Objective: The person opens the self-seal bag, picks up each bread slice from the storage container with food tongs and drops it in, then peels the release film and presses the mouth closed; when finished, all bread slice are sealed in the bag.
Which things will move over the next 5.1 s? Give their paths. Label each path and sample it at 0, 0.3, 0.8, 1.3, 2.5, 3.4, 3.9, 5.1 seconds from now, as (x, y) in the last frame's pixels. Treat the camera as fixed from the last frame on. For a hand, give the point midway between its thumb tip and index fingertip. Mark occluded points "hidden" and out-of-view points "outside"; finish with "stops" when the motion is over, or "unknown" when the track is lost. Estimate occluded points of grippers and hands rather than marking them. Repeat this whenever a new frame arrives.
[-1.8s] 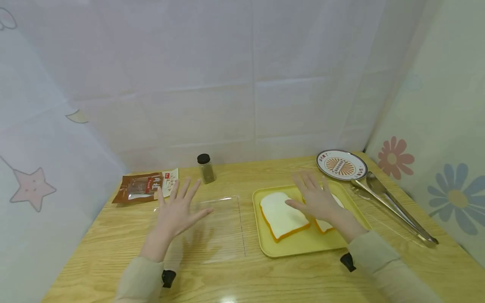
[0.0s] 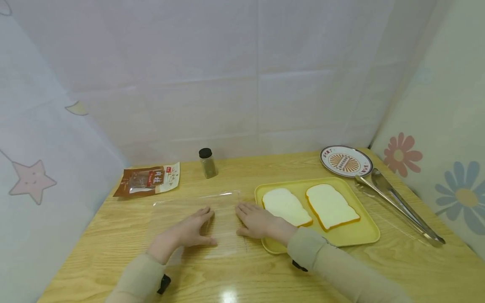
left hand: (210, 225) (207, 225) (205, 224) (205, 230) (205, 216) stops

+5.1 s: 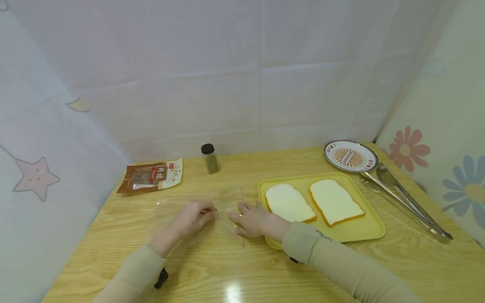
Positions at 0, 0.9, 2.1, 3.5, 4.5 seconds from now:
left hand: (209, 215) (196, 211) (197, 213) (200, 209) (198, 212)

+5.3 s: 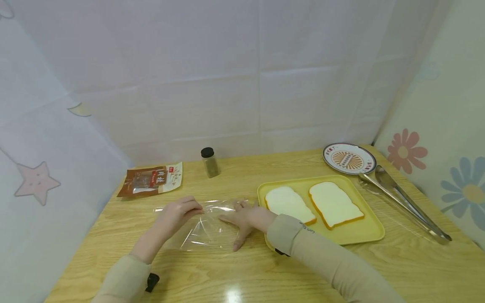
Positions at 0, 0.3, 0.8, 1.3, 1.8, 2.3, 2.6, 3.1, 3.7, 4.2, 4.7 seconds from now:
metal food tongs: (405, 202) (405, 202) (405, 202) (405, 202) (405, 202) (403, 203) (403, 203) (400, 201) (408, 211) (414, 235) (414, 256)
right hand: (219, 232) (220, 232) (240, 208) (311, 193) (396, 201) (402, 206) (397, 208) (392, 207) (403, 220) (408, 243) (414, 268)

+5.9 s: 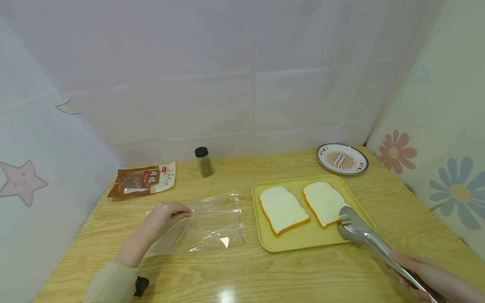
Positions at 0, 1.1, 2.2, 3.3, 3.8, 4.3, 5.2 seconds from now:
metal food tongs: (386, 254) (367, 240) (351, 226) (353, 219) (322, 215) (302, 208) (283, 208)
white bread slice with orange crust: (327, 204) (322, 197) (321, 196) (309, 195) (274, 208) (256, 211) (241, 217)
right hand: (386, 265) (360, 245) (344, 231) (345, 223) (318, 220) (300, 211) (281, 208)

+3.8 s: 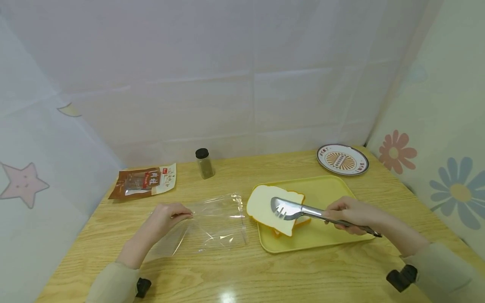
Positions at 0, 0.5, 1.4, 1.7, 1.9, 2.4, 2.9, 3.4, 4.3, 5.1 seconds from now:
metal food tongs: (322, 215) (303, 208) (284, 209) (276, 210) (271, 212) (258, 214) (250, 216) (248, 215) (233, 214) (230, 217)
white bread slice with orange crust: (274, 209) (257, 212) (242, 218) (235, 221) (230, 221) (218, 221) (209, 222) (206, 220) (191, 215) (192, 223)
left hand: (186, 217) (186, 217) (187, 217) (190, 217) (191, 217) (190, 216) stops
right hand: (319, 220) (300, 212) (282, 209) (274, 211) (269, 213) (258, 216) (248, 218) (246, 217) (228, 216) (227, 219)

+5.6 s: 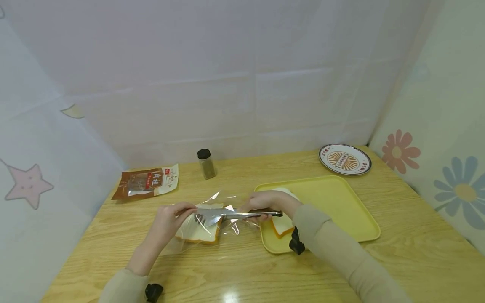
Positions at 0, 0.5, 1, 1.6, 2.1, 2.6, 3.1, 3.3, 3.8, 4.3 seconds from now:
metal food tongs: (237, 215) (239, 212) (256, 211) (281, 212) (309, 213) (342, 229) (361, 249) (360, 251) (357, 261) (347, 257)
right hand: (237, 217) (238, 215) (255, 212) (278, 215) (306, 218) (339, 236) (354, 254) (354, 259) (354, 269) (342, 265)

